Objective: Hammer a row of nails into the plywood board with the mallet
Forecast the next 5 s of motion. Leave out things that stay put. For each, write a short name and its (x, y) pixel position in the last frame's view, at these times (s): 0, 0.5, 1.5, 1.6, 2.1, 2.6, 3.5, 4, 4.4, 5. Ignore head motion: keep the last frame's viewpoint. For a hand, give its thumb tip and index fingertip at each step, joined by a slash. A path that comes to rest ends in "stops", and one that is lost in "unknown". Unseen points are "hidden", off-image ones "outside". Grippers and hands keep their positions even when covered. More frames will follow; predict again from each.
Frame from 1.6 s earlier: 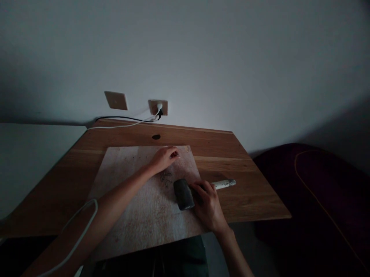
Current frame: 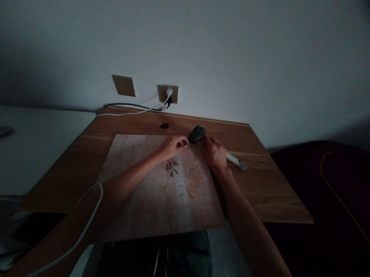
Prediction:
right hand: (203, 141)/(201, 139) (203, 142)/(202, 139) (204, 143)/(202, 139) (204, 143)/(202, 139) (204, 143)/(202, 139) (206, 144)/(204, 142) (206, 145)/(207, 144) stops

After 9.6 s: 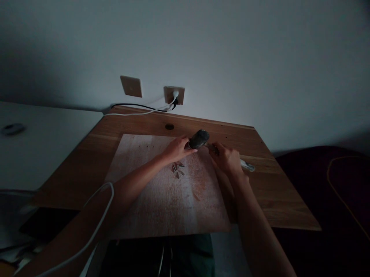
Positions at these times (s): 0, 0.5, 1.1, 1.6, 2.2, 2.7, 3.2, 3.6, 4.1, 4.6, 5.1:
rubber mallet with wooden handle: (216, 151) (218, 157) (211, 173) (210, 166) (203, 168) (207, 172) (206, 162) (203, 165) (204, 170) (199, 165) (201, 167)
left hand: (195, 150)/(191, 146) (194, 151)/(193, 144) (192, 148)/(193, 150) (195, 154)/(193, 140) (194, 154)/(193, 142) (193, 149)/(192, 151) (196, 154)/(192, 138) (195, 152)/(193, 139) (192, 148)/(194, 149) (195, 154)/(194, 138) (195, 154)/(194, 138)
right hand: (211, 150)/(211, 149) (211, 159)/(213, 159) (201, 174)/(205, 168) (204, 161)/(204, 163) (195, 165)/(198, 165) (199, 171)/(202, 170) (198, 161)/(200, 160) (196, 165)/(197, 163) (198, 167)/(199, 166) (192, 163)/(194, 161) (194, 165)/(197, 163)

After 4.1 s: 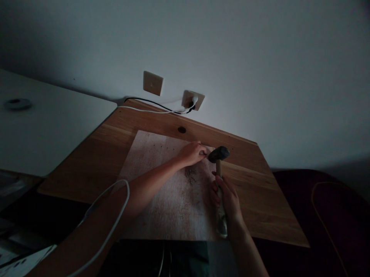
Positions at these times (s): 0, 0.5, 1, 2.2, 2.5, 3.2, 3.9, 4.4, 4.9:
left hand: (205, 155)/(206, 156) (207, 161)/(208, 145) (207, 161)/(207, 145) (191, 176)/(191, 171) (194, 179)/(190, 171) (192, 184)/(188, 170) (192, 181)/(188, 172) stops
right hand: (216, 176)/(212, 174) (213, 172)/(210, 169) (214, 174)/(212, 171) (222, 180)/(215, 175) stops

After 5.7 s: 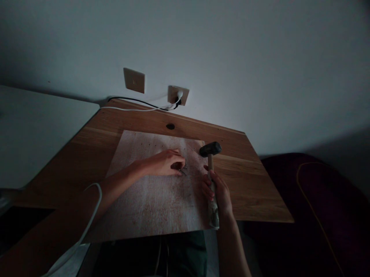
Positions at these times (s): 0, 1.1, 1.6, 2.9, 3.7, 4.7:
small metal nail: (182, 169) (187, 143) (187, 144) stops
left hand: (182, 175)/(178, 171) (186, 144)/(184, 143) (186, 146)/(186, 147) stops

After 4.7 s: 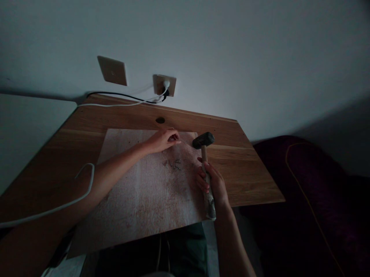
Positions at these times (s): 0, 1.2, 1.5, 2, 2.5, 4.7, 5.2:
rubber mallet with wooden handle: (205, 166) (205, 163) (189, 160) (195, 160) (191, 159) (200, 172) (200, 171)
left hand: (179, 142)/(178, 141) (179, 147)/(179, 137) (179, 149)/(181, 132) (178, 144)/(178, 140) (180, 149)/(183, 132) (168, 139)/(170, 141) (168, 141)/(169, 143)
right hand: (203, 163)/(198, 159) (200, 161)/(197, 160) (183, 158)/(183, 159) (188, 160)/(187, 158) (185, 160)/(184, 160) (195, 170)/(192, 173) (195, 170)/(193, 171)

